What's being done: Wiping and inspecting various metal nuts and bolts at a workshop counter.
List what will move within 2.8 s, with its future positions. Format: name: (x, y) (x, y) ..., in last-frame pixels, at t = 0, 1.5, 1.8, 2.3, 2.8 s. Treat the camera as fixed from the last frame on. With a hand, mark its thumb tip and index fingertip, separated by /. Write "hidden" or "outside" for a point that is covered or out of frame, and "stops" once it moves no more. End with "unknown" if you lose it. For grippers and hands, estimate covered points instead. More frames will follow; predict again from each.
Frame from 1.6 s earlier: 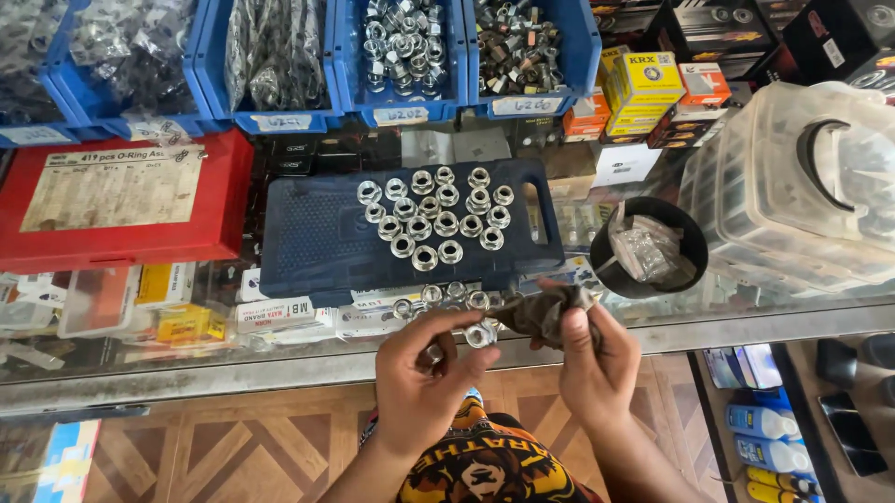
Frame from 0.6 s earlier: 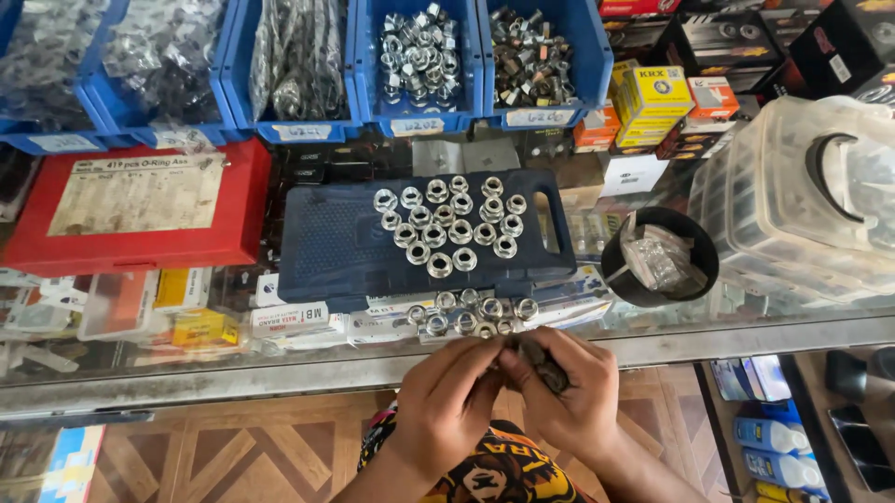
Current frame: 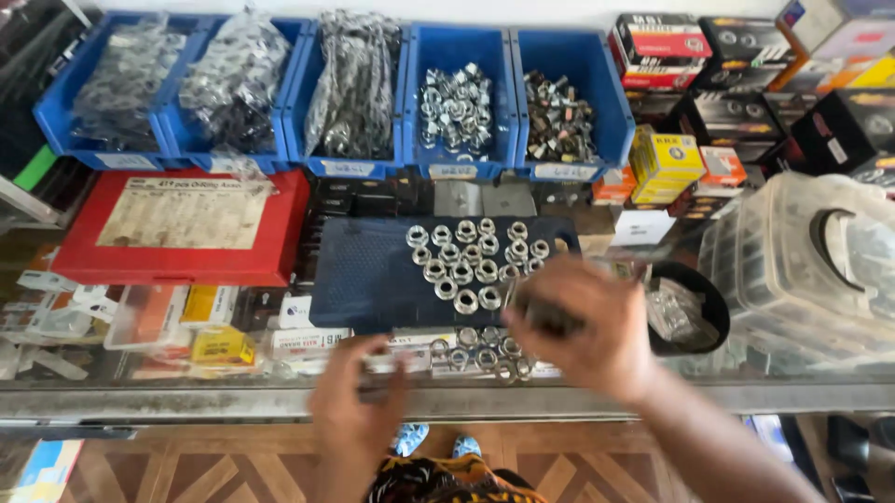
small grey wiping cloth: (543, 313) (457, 288) (389, 315) (408, 354) (393, 347)
dark olive crumpled rag: (562, 323) (483, 314) (460, 337) (425, 372) (417, 359)
silver flange nut: hidden (366, 330) (374, 336) (388, 345) (372, 345)
left hand: (401, 362)/(386, 342) (345, 340)/(369, 315) (398, 360)/(413, 344) (376, 332)/(379, 310) (361, 338)/(361, 296)
right hand: (509, 321)/(517, 295) (485, 336)/(461, 255) (410, 366)/(393, 328) (382, 370)/(385, 314) (373, 367)/(360, 330)

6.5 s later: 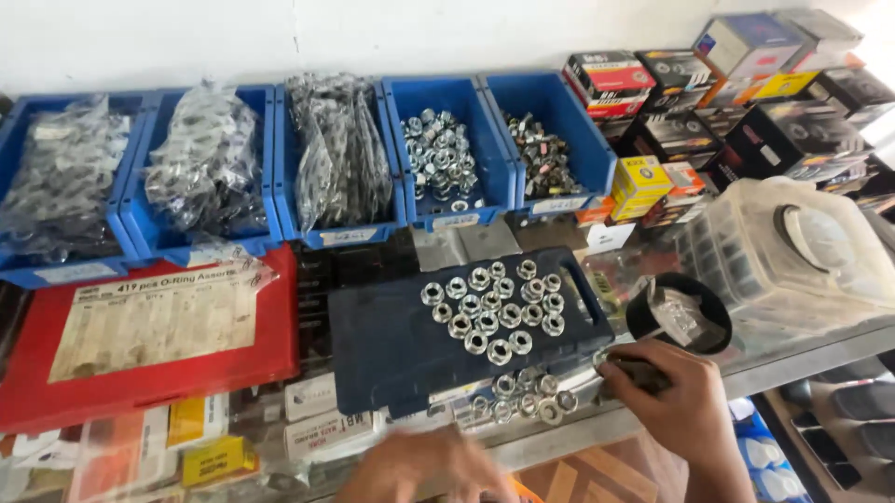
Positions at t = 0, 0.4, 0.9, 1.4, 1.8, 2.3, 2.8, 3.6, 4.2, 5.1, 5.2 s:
small grey wiping cloth: (633, 370) (519, 390) (507, 384) (521, 359) (518, 378) (524, 375) (534, 384) (562, 384) (556, 387) (543, 380) (544, 379)
dark olive crumpled rag: (653, 380) (545, 400) (535, 396) (546, 374) (550, 391) (556, 391) (572, 393) (581, 393) (584, 396) (551, 410) (553, 411)
large silver flange nut: (603, 361) (478, 377) (481, 381) (478, 359) (483, 358) (490, 372) (499, 377) (501, 381) (506, 378) (520, 378) (521, 377)
left hand: (470, 498)/(496, 495) (464, 377)/(481, 361) (475, 406)/(476, 376) (463, 357)/(471, 342) (481, 379)/(474, 350) (485, 388)/(486, 358) (495, 392)/(499, 363) (493, 396)/(478, 371) (497, 397)/(484, 379) (531, 398)/(510, 374) (526, 397)/(512, 373)
right hand: (607, 373)/(611, 360) (492, 405)/(490, 360) (510, 400)/(483, 358) (483, 380)/(497, 334) (500, 378)/(524, 348) (498, 392)/(508, 356) (517, 403)/(518, 377) (531, 392)/(555, 379) (535, 394)/(535, 369) (525, 383)/(522, 373) (529, 381)/(522, 374)

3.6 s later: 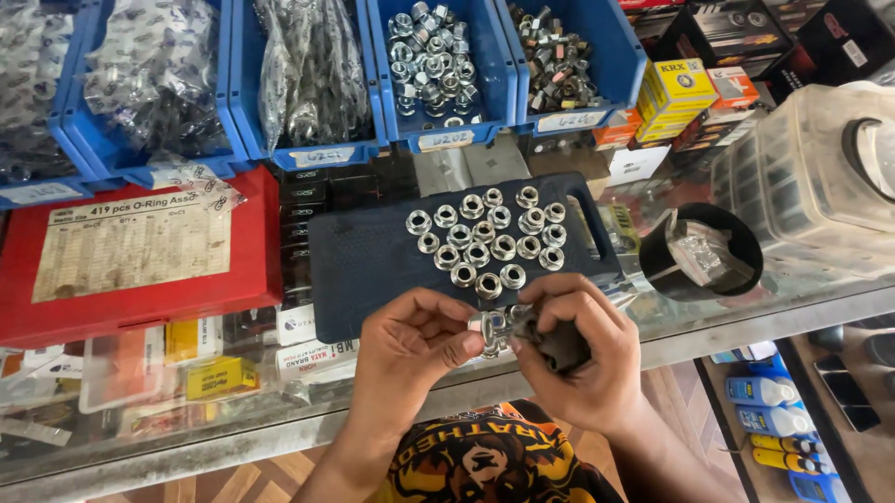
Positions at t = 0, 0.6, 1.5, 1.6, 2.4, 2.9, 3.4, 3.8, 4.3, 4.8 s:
small grey wiping cloth: (554, 341) (547, 343) (536, 332) (536, 332) (549, 327) (522, 333) (505, 346) (376, 295) (338, 332) (404, 325)
dark olive crumpled rag: (569, 356) (572, 360) (538, 369) (537, 371) (554, 342) (545, 346) (525, 367) (527, 389) (525, 365) (525, 365)
large silver flange nut: (488, 331) (492, 330) (507, 331) (507, 330) (489, 323) (493, 329) (487, 339) (534, 345) (507, 325) (463, 376)
left hand: (477, 348)/(463, 320) (481, 349)/(469, 329) (514, 356)/(491, 329) (509, 354)/(493, 328) (472, 331)/(476, 325) (459, 325)/(455, 328) (479, 327)/(451, 354) (313, 320)/(316, 308) (313, 308)/(339, 348) (417, 369)/(373, 397)
right hand: (518, 346)/(545, 335) (523, 348)/(522, 323) (516, 334)/(513, 323) (519, 333)/(512, 326) (508, 340)/(523, 313) (490, 354)/(491, 315) (481, 350)/(483, 313) (527, 364)/(500, 350) (499, 354)/(497, 304) (457, 409)/(457, 365)

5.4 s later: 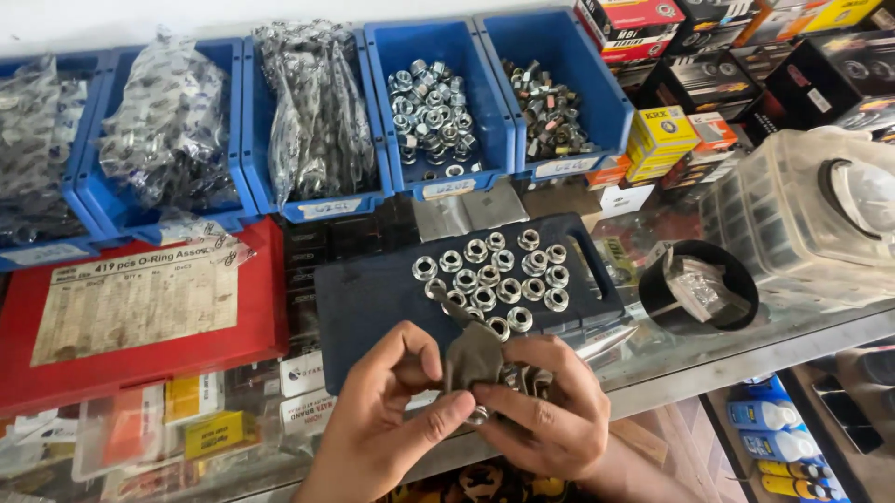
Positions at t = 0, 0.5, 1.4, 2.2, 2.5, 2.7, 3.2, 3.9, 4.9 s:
small grey wiping cloth: (473, 355) (316, 350) (335, 352) (539, 188) (468, 241) (464, 261) (498, 228) (488, 238) (518, 237)
large silver flange nut: (477, 411) (503, 246) hidden hidden hidden hidden hidden hidden hidden
silver flange nut: (425, 268) (425, 268) (425, 268) (432, 246) (448, 241) (441, 241) (457, 240) (454, 238) (425, 222)
left hand: (464, 409)/(433, 385) (334, 381)/(301, 340) (340, 354)/(354, 320) (434, 253)/(438, 236) (442, 237)/(446, 223) (437, 256)/(441, 226) (455, 258)/(453, 216) (450, 247)/(462, 216) (432, 217)/(433, 194)
right hand: (472, 409)/(479, 388) (511, 265)/(504, 221) (428, 198)/(423, 199) (531, 195)/(541, 172) (479, 257)/(464, 234) (473, 283)/(457, 232) (507, 236)/(503, 211) (480, 246)/(481, 222) (522, 228)/(533, 222)

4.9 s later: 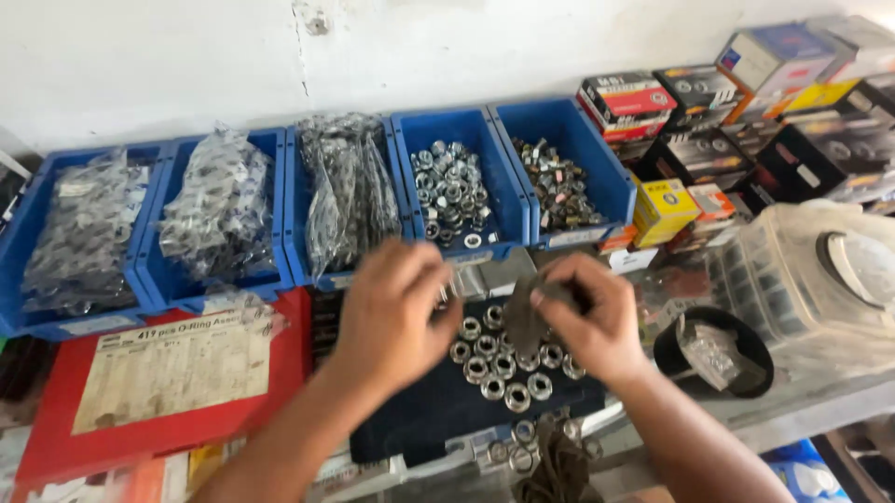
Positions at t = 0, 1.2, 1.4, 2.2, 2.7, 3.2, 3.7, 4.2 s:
small grey wiping cloth: (534, 310) (562, 292) (553, 289) (511, 351) (528, 339) (519, 210) (527, 278) (467, 319)
silver flange nut: hidden (466, 358) (460, 348) (496, 352) (487, 327) (499, 210) hidden hidden
silver flange nut: (472, 327) (472, 327) (472, 327) hidden hidden (467, 326) (477, 310) (463, 331)
left hand: (451, 292)/(453, 272) (471, 372)/(472, 351) (464, 360)/(460, 350) (500, 362)/(492, 347) (486, 338)/(472, 309) (458, 343)/(469, 319) (477, 328)/(475, 298) (459, 339)/(438, 286)
right hand: (537, 301)/(547, 295) (559, 272)/(568, 262) (552, 277)/(561, 270) (507, 323)/(494, 288) (490, 346)/(490, 327) (502, 213)/(513, 203) (515, 241)/(533, 237) (457, 358)/(461, 324)

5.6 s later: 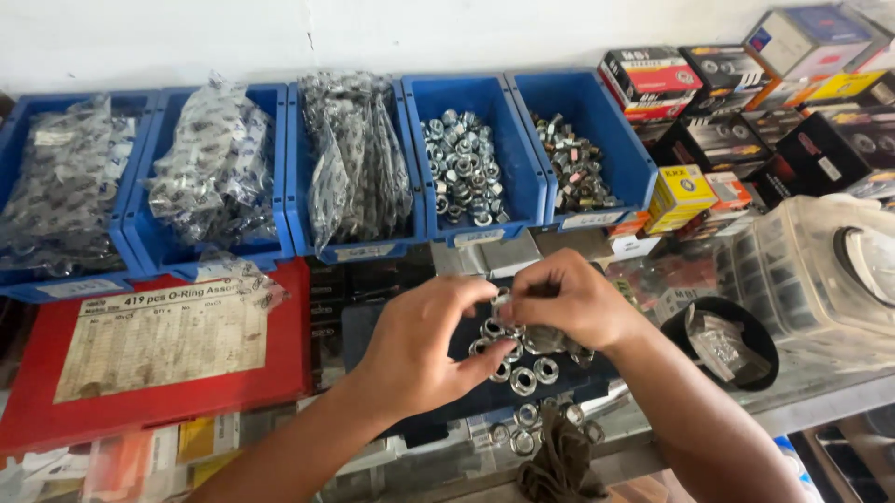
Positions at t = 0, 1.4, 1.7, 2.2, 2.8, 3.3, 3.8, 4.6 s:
small grey wiping cloth: (543, 330) (493, 322) (509, 314) (512, 309) (512, 299) (506, 306) (516, 219) (483, 280)
silver flange nut: (480, 349) (479, 315) (493, 297) (487, 304) (472, 292) (482, 255) (491, 221) hidden
silver flange nut: hidden hidden hidden hidden hidden hidden (488, 327) (460, 289)
left hand: (504, 344)/(492, 289) (481, 317)/(471, 272) (482, 301)/(465, 275) (481, 291)/(482, 296) (482, 312)/(461, 281) (484, 336)/(488, 279) (482, 332)/(493, 305) (474, 308)/(463, 243)
right hand: (506, 316)/(518, 330) (486, 318)/(474, 296) (512, 281)/(503, 306) (494, 317)/(503, 293) (500, 303)/(497, 272) (486, 334)/(480, 322) (499, 233)/(520, 243) (486, 317)/(473, 288)

